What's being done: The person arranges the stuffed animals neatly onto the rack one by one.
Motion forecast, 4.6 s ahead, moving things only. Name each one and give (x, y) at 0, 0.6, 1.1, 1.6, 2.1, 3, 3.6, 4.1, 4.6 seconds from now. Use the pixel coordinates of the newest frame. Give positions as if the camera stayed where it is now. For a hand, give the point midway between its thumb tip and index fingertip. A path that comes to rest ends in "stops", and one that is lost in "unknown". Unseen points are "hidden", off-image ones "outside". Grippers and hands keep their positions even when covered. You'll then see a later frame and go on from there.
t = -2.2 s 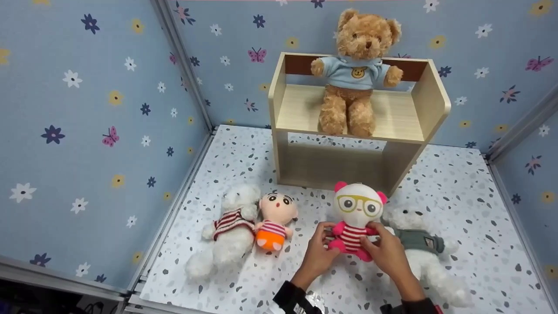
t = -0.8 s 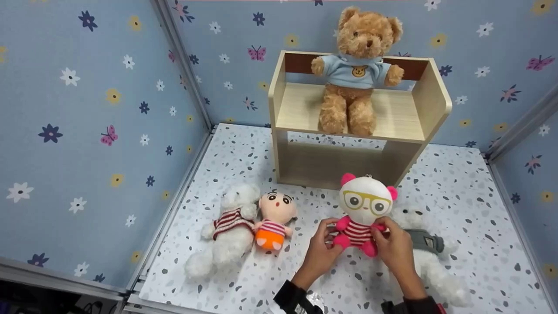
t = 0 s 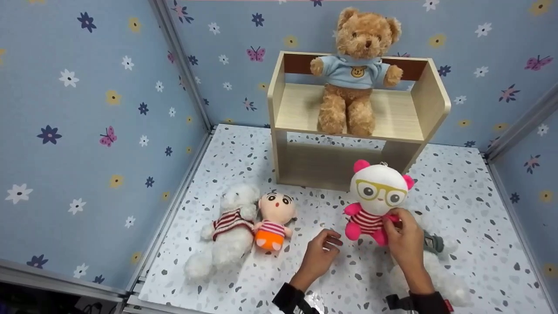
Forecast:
pink and white panda plush with yellow glasses: (375, 202) (390, 188) (411, 164) (429, 130) (427, 102) (417, 87) stops
left hand: (333, 238) (323, 251) stops
right hand: (379, 213) (394, 198) (415, 176) (430, 145) (424, 121) (417, 104) (418, 102) (412, 103) (409, 106)

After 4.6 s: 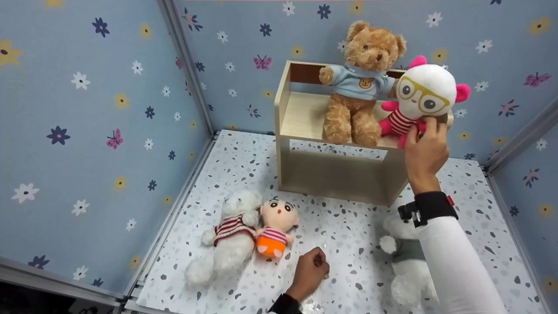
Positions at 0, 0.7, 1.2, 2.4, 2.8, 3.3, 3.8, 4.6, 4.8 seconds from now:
left hand: (320, 260) (320, 260) (320, 260) (317, 249) (302, 230) (279, 224) (274, 223) stops
right hand: (412, 118) (418, 126) (408, 141) (341, 201) (325, 215) (314, 223) (310, 227) (300, 232) (298, 233)

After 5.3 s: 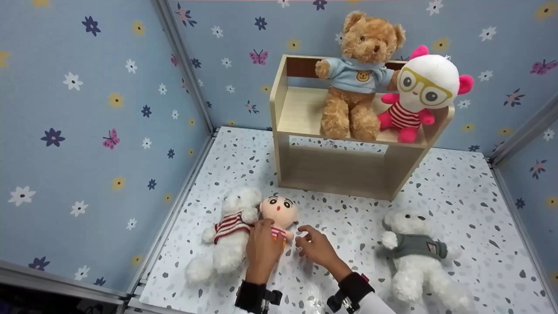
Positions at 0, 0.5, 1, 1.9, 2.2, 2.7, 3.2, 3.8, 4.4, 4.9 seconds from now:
right hand: (291, 229) (287, 231) (283, 232) (280, 231) (280, 233) (278, 233) (278, 233) (280, 234) (283, 234) (286, 232)

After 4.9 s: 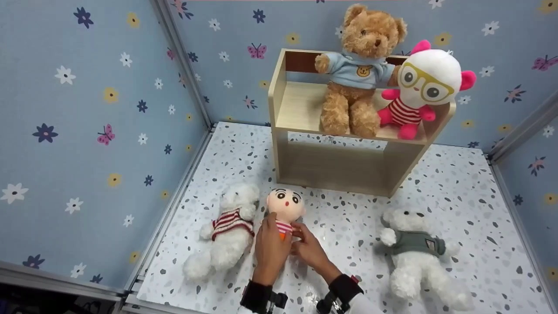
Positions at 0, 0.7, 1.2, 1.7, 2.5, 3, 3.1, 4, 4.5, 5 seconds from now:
right hand: (284, 229) (289, 225) (290, 221) (292, 220) stops

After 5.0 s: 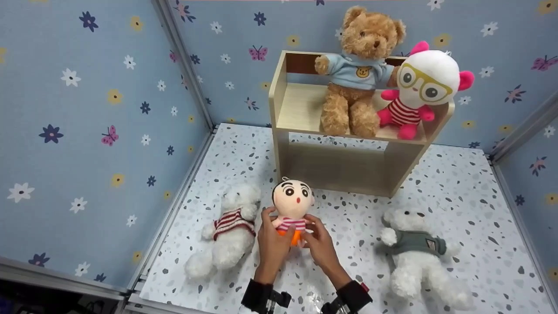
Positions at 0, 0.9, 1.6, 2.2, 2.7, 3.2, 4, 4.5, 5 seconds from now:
Shin-chan boy doll with orange shorts: (291, 212) (292, 205) (290, 179) (289, 147) (294, 120) (300, 96) (311, 89) stops
left hand: (278, 213) (279, 207) (276, 184) (275, 154) (279, 130) (288, 109) (295, 98) stops
right hand: (296, 218) (303, 224) (303, 239) (306, 241) stops

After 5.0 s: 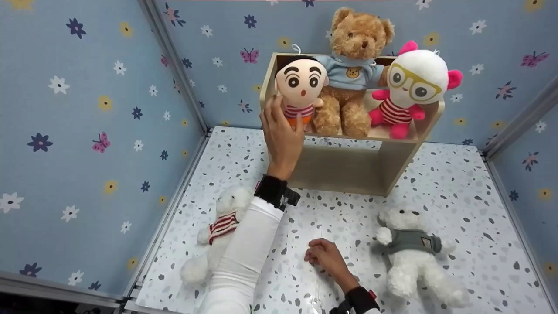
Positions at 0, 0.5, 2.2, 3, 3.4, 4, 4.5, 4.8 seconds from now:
left hand: (285, 102) (285, 121) unknown
right hand: (304, 242) (304, 243) (305, 242) (304, 243) (304, 242) (298, 243) (287, 238) (284, 232)

